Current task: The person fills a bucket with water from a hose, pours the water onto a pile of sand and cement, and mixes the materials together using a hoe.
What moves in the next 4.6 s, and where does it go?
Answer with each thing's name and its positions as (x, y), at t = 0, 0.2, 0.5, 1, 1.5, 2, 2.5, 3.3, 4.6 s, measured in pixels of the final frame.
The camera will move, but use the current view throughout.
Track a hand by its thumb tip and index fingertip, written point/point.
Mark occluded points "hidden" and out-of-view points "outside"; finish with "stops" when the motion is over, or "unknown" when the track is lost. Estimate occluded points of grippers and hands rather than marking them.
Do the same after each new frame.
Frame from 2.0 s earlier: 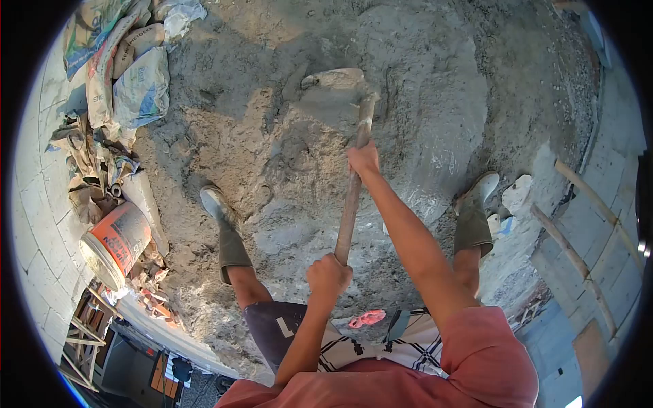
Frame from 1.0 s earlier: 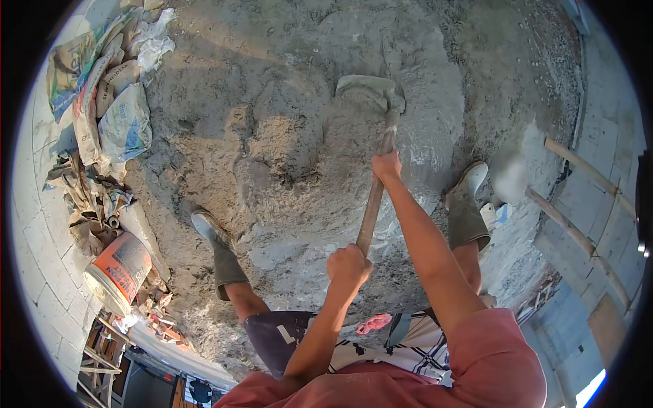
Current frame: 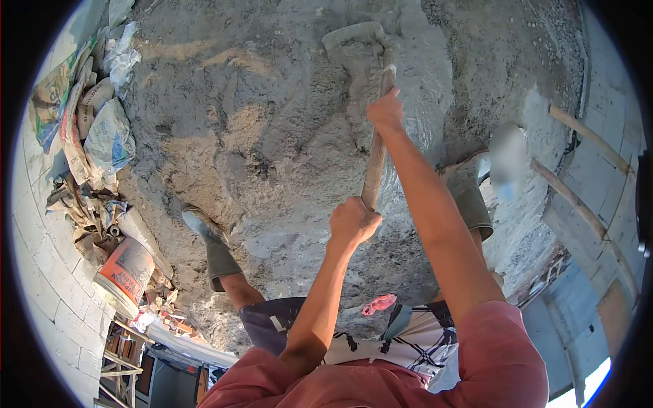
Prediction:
wooden-handled hoe: (385, 104) (356, 160) (352, 197) (323, 162) (435, 33) (405, 139) (437, 119) (352, 235) (352, 143)
left hand: (373, 217)/(362, 215) (343, 278)/(333, 272) (340, 320)/(335, 312) (328, 283)/(321, 280) (401, 99)/(397, 90) (357, 239)/(349, 228) (384, 218)/(375, 214) (299, 326)/(293, 318) (319, 250)/(309, 245)
right hand: (373, 103)/(396, 92) (341, 171)/(366, 153) (333, 215)/(351, 204) (318, 159)/(334, 147) (433, 7)/(436, 4) (389, 140)/(419, 129) (424, 122)/(435, 121) (346, 230)/(348, 226) (347, 132)/(360, 131)

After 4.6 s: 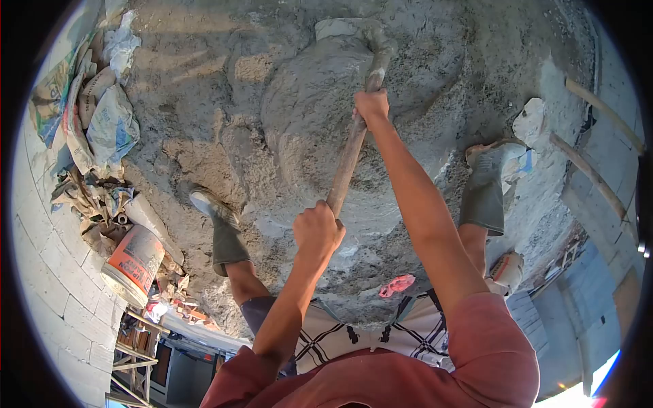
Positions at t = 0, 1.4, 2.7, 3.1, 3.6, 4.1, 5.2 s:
wooden-handled hoe: (366, 102) (304, 76) (401, 189) (421, 115) (475, 145) (410, 184) (431, 222)
left hand: (334, 220)/(323, 215) (303, 203)/(293, 201) (334, 299)/(325, 296) (375, 220)/(364, 211) (394, 237)/(386, 232) (352, 278)/(344, 270) (340, 297)/(333, 293)
right hand: (360, 92)/(374, 93) (298, 76)/(306, 71) (388, 194)/(396, 190) (410, 106)/(408, 110) (467, 146)/(472, 147) (393, 175)/(398, 176) (424, 221)/(429, 220)

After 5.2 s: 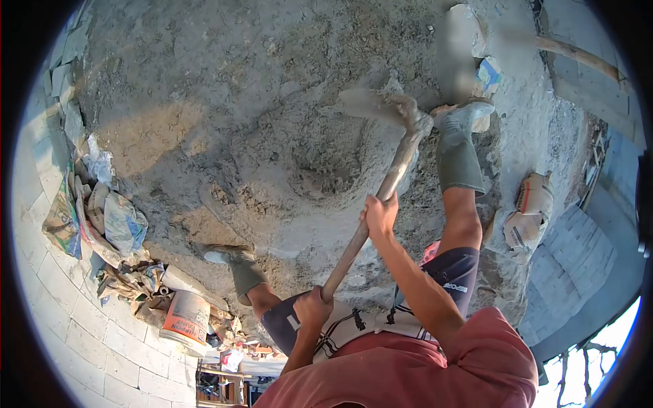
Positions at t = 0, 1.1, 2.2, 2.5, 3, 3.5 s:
wooden-handled hoe: (386, 190) (295, 178) (207, 212) (274, 226) (275, 200) (337, 149)
left hand: (329, 292)/(321, 290) (329, 279)/(323, 276) (279, 267)/(281, 274) (358, 295)/(358, 299) (339, 284)/(336, 287) (342, 263)/(337, 259)
right hand: (371, 193)/(380, 189) (293, 175)/(306, 162) (202, 210)/(205, 190) (278, 233)/(281, 211) (273, 202)/(282, 181) (333, 152)/(348, 142)

